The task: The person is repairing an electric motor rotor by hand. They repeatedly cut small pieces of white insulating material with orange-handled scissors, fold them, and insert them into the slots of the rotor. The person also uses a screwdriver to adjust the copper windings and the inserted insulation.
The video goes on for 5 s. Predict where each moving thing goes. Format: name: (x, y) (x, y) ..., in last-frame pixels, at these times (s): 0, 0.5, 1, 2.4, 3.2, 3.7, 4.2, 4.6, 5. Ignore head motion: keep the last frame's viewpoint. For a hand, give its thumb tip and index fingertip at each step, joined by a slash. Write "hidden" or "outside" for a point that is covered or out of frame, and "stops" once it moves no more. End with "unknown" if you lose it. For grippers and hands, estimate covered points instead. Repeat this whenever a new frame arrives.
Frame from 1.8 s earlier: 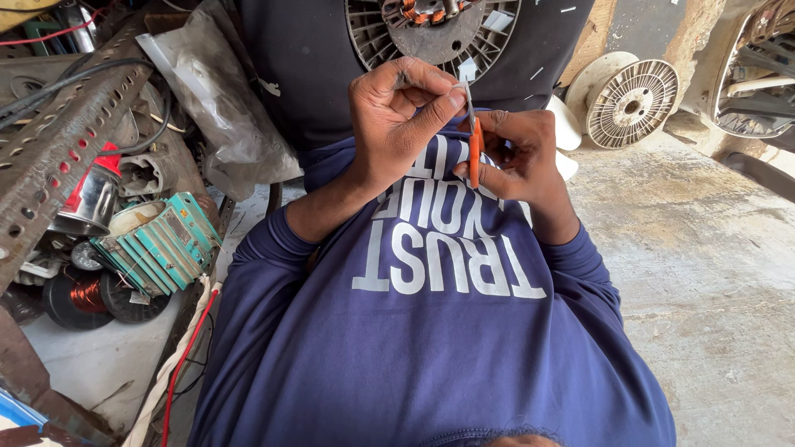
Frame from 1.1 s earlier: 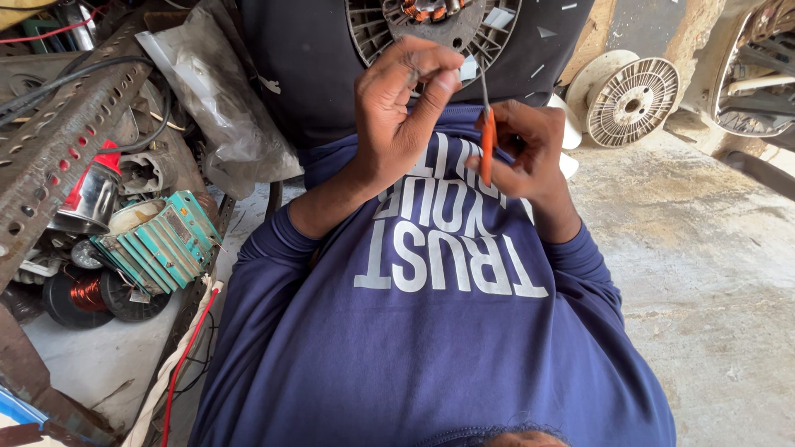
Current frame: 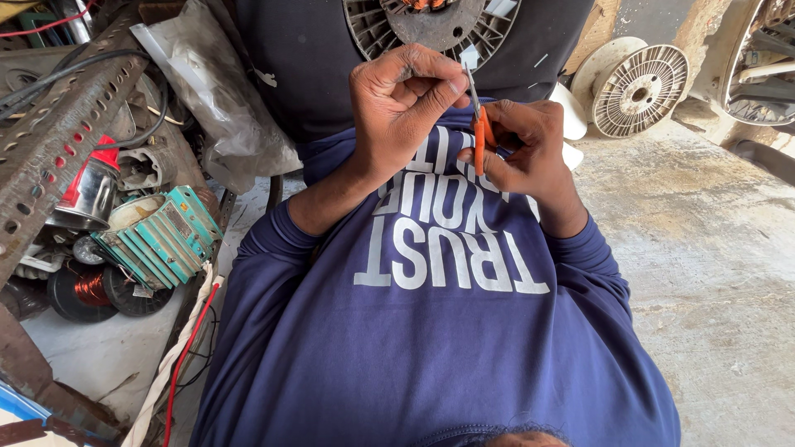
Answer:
orange-handled scissors: (479, 117) (520, 17) (510, 24) stops
motor rotor with copper windings and shaft: (425, 1) (425, 1) (425, 1) (425, 1) (425, 1) (425, 1) (425, 1) (447, 12) (449, 42)
small white insulation piece: (465, 75) (455, 70) (477, 98) (477, 130) (474, 101) (477, 112) (476, 116) (484, 92) (476, 55)
left hand: (459, 80)/(458, 72) (448, 73)/(452, 67) (470, 99)/(463, 87) (478, 137)/(442, 122) (474, 103)/(464, 100) (479, 105)/(469, 96) (484, 115)/(468, 110) (447, 81)/(419, 39) (430, 57)/(423, 19)
right hand: (460, 153)/(473, 125) (506, 43)/(527, 18) (504, 85)/(494, 81) (484, 131)/(483, 122) (476, 106)/(488, 87) (483, 117)/(482, 105) (479, 112)/(481, 110) (485, 88)/(493, 84) (474, 53)/(486, 56)

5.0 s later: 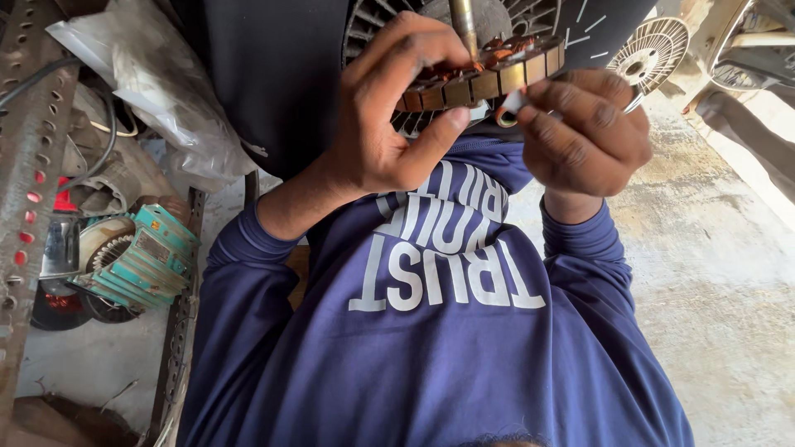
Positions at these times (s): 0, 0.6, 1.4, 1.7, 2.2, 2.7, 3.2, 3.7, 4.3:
motor rotor with copper windings and shaft: (482, 75) (475, 74) (463, 66) (459, 75) (457, 95) (438, 98) (435, 93) (434, 91) (480, 116)
small white insulation piece: (514, 102) (496, 112) (469, 106) hidden hidden hidden hidden hidden hidden
left hand: (463, 108)/(461, 61) (464, 113)/(467, 73) (457, 91)/(453, 68) (461, 104)/(452, 68) (468, 150)/(461, 94) (450, 148)/(451, 127) (456, 126)/(451, 119) (449, 126)/(458, 106) (474, 142)/(496, 104)
right hand: (513, 99)/(526, 107) (492, 109)/(510, 112) (469, 91)/(478, 82) (465, 108)/(495, 103) (486, 130)/(512, 133) (471, 145)/(505, 144) (480, 145)/(514, 144) (480, 138)/(513, 153) (511, 148)/(519, 139)

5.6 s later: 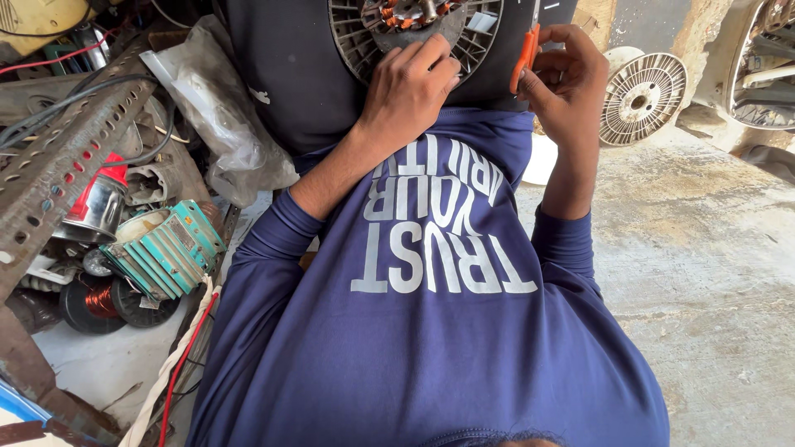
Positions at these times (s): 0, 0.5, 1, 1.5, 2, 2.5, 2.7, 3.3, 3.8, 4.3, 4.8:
orange-handled scissors: (532, 37) (498, 78) (479, 72) (477, 76) (481, 50) (471, 105) (476, 107) (474, 107) (473, 103) (475, 118) (477, 124)
small white insulation piece: hidden hidden (431, 43) (436, 52) (447, 77) (454, 59) (461, 60) (459, 61) (456, 60) (448, 79) (449, 87)
left hand: (457, 77)/(452, 72) (443, 60)/(442, 58) (447, 40)/(444, 35) (456, 53)/(453, 51) (463, 85)/(450, 76) (452, 59)/(454, 74) (459, 61)/(459, 74) (457, 67)/(454, 84) (459, 64)/(458, 76) (452, 81)/(445, 87) (455, 100)/(442, 100)
right hand: (514, 66)/(537, 43) (482, 106)/(500, 71) (464, 108)/(481, 77) (465, 109)/(483, 75) (466, 72)/(487, 44) (457, 145)/(456, 104) (455, 147)/(459, 104) (459, 143)/(464, 106) (456, 131)/(462, 102) (468, 154)/(470, 115) (471, 161)/(468, 120)

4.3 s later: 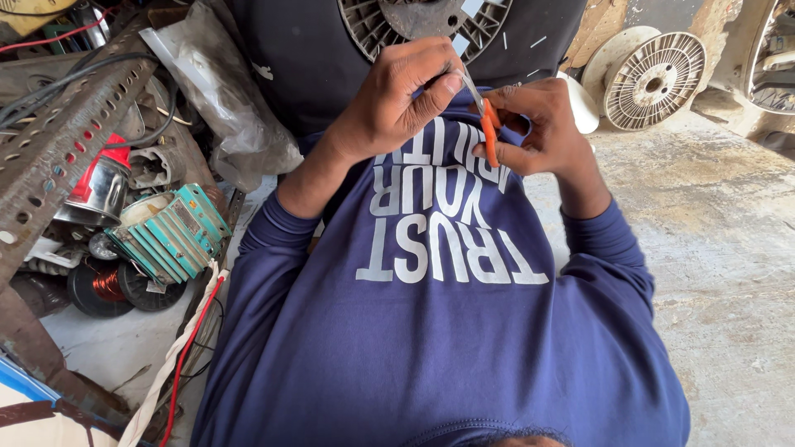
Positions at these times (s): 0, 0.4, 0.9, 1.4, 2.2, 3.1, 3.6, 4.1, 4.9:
orange-handled scissors: (484, 112) (486, 117) (486, 111) (521, 16) (519, 23) stops
small white insulation piece: (456, 72) (457, 81) (454, 78) (446, 77) (466, 86) (482, 103) (479, 100) (485, 99) (497, 124)
left hand: (460, 75)/(454, 80) (463, 94)/(450, 94) (461, 89)/(448, 93) (444, 76)/(439, 79) (466, 91)/(458, 88) (482, 108)/(468, 105) (474, 92)/(469, 83) (486, 94)/(482, 98) (500, 124)/(487, 121)
right hand: (478, 148)/(480, 108) (481, 155)/(478, 113) (490, 133)/(491, 112) (511, 30)/(526, 25) (479, 78)/(478, 76) (485, 106)/(483, 99) (475, 97)/(483, 92) (496, 98)/(495, 87) (500, 127)/(499, 119)

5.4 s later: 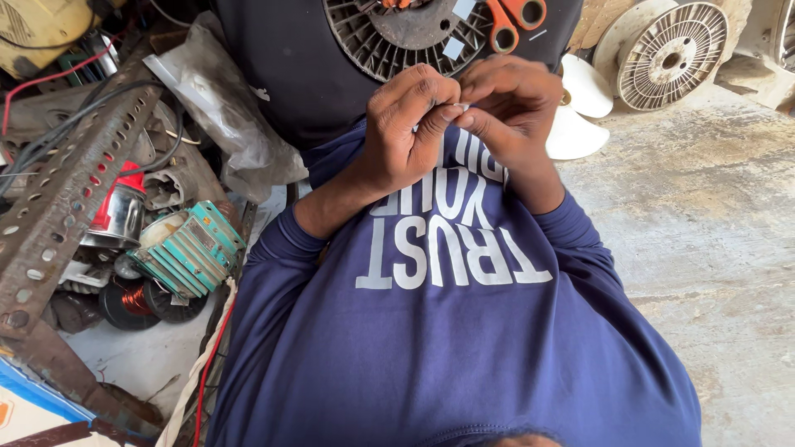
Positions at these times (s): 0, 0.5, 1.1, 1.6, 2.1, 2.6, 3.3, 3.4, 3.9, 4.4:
motor rotor with copper windings and shaft: (400, 1) outside outside outside outside outside outside outside outside outside
small white insulation piece: (463, 107) (471, 43) (465, 9) (457, 27) (442, 27) (446, 26) hidden hidden hidden hidden
left hand: (463, 101)/(455, 99) (412, 42)/(384, 9) (425, 12)/outside (431, 34)/(425, 7) (429, 31)/(422, 10) (440, 21)/outside (444, 16)/outside (440, 16)/outside (437, 23)/outside (432, 43)/(422, 5)
right hand: (460, 120)/(469, 96) (470, 42)/(482, 47) (462, 3)/(474, 9) (462, 23)/(465, 23) (447, 20)/(442, 11) (461, 10)/outside (457, 6)/outside (455, 11)/outside (447, 14)/(444, 6) (436, 28)/(472, 17)

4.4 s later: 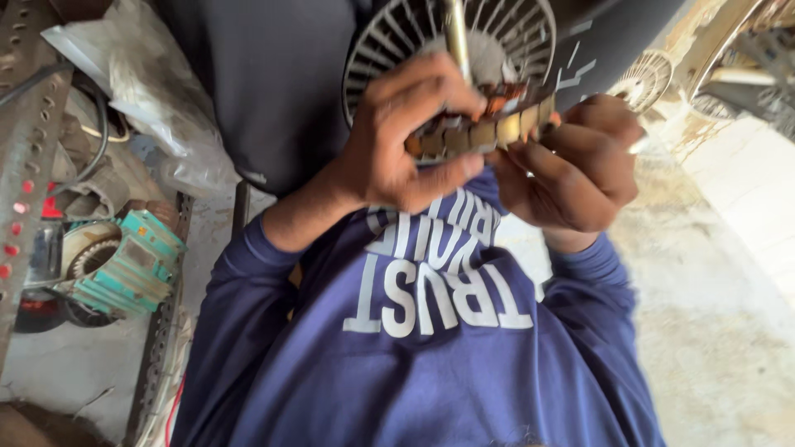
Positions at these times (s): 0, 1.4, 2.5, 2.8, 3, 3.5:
motor rotor with copper windings and shaft: (478, 124) (495, 140) (539, 153) (542, 156) (533, 149) (516, 144)
left hand: (475, 159)/(477, 111) (499, 202)/(511, 132) (529, 127)/(513, 121) (524, 125)/(512, 118) (520, 121)/(513, 113) (524, 134)/(510, 121)
right hand: (482, 139)/(526, 144) (498, 184)/(517, 178) (576, 172)/(638, 112) (554, 150)/(643, 116) (543, 129)/(585, 130) (543, 124)/(563, 130)

